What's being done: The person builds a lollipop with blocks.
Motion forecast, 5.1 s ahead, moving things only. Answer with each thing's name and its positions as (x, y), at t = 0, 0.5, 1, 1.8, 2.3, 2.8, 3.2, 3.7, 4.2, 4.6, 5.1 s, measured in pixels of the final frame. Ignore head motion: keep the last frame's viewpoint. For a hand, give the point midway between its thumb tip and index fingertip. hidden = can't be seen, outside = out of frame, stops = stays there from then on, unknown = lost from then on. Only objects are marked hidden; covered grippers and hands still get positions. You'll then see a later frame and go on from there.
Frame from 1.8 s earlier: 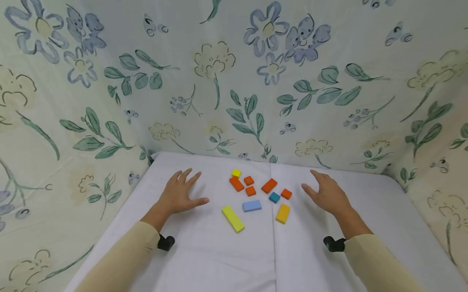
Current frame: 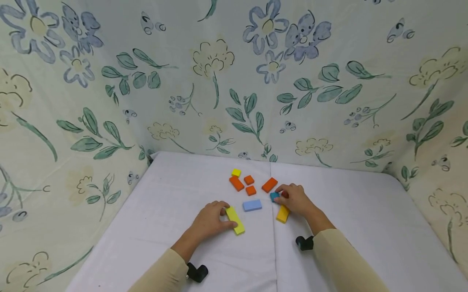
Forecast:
long yellow block: (235, 220) (245, 230) (253, 231) stops
teal square block: (275, 196) (275, 196) (274, 197) (273, 203) (265, 210) (263, 210) (257, 210) stops
light blue rectangular block: (252, 205) (252, 205) (252, 205) (252, 205) (252, 205) (249, 205) (244, 204) stops
left hand: (237, 218) (250, 226) (258, 227) (259, 226) stops
right hand: (279, 197) (279, 197) (279, 197) (277, 205) (270, 213) (266, 210) (261, 209) (258, 209) (258, 209) (276, 202) (292, 212)

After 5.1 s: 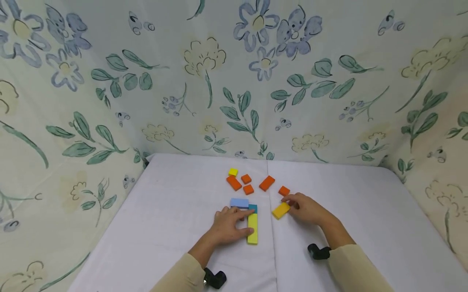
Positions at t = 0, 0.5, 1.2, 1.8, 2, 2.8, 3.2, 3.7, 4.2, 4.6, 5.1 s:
amber rectangular block: (281, 210) (269, 201) (255, 201) stops
right hand: (290, 209) (279, 205) (265, 205) (263, 204) (263, 204) (257, 189) (251, 190) (252, 193) (252, 193) (252, 193) (256, 188)

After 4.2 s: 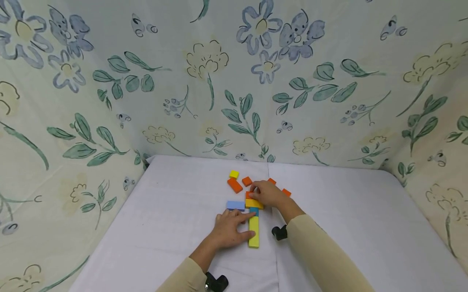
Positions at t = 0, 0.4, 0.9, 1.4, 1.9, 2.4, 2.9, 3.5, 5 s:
orange square block: (287, 193) (287, 193) (287, 193) (287, 193) (283, 194) (282, 194) (272, 193) (259, 194) (258, 195)
right hand: (253, 196) (253, 196) (257, 190) (288, 187) (289, 196) (288, 197) (278, 195) (265, 197) (271, 188)

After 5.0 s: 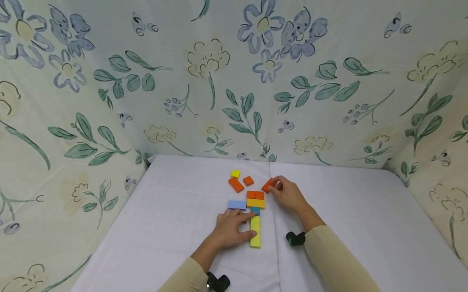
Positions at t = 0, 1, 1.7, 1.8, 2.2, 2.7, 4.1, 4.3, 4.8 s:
left hand: (261, 224) (261, 224) (261, 224) (261, 224) (261, 224) (261, 224) (235, 217) (239, 215) (242, 209)

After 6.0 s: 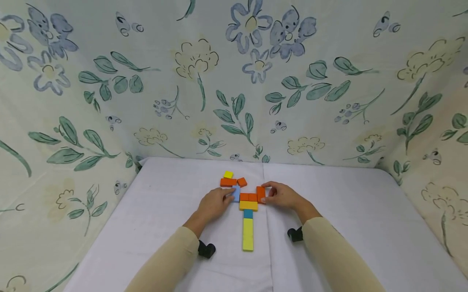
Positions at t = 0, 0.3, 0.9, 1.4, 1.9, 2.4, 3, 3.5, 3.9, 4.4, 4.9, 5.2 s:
right hand: (265, 194) (265, 195) (265, 195) (266, 191) (255, 182) (246, 181) (249, 183) (250, 185) (248, 187) stops

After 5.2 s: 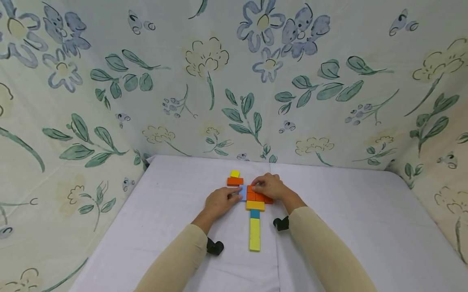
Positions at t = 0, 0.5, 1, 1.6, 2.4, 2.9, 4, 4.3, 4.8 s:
left hand: (245, 194) (246, 194) (246, 195) (246, 194) (236, 175) (237, 176) (232, 173) stops
right hand: (256, 188) (269, 187) (273, 194) stops

